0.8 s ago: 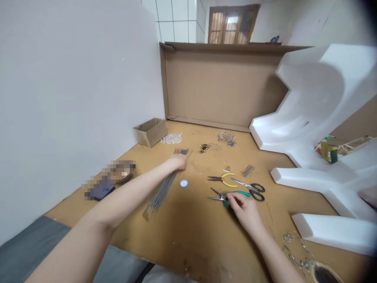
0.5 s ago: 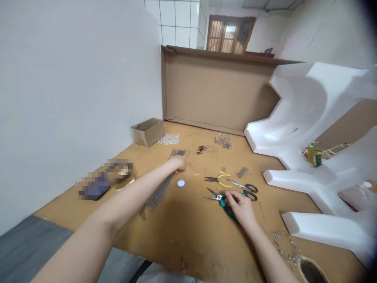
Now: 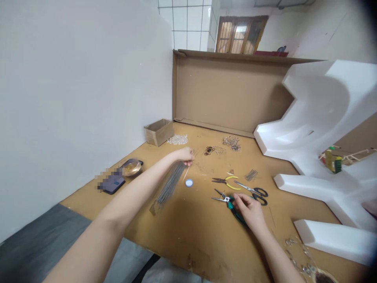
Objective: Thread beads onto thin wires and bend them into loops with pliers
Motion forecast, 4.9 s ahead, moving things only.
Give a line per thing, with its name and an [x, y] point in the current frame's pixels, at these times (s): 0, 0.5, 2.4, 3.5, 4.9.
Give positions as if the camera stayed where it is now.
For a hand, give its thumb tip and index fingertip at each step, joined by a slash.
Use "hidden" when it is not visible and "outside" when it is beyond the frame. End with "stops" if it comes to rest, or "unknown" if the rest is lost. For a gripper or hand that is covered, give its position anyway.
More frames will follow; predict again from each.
long thin metal wire: [189, 164] [231, 149] [218, 133] hidden hidden
left hand: [195, 161]/[195, 162] [234, 171]/[230, 168] [228, 164]/[226, 166] [225, 176]/[226, 176] [225, 179]/[226, 180]
right hand: [234, 195]/[231, 198] [229, 191]/[227, 194] [257, 165]/[257, 164] [225, 183]/[222, 181] [223, 184]/[222, 186]

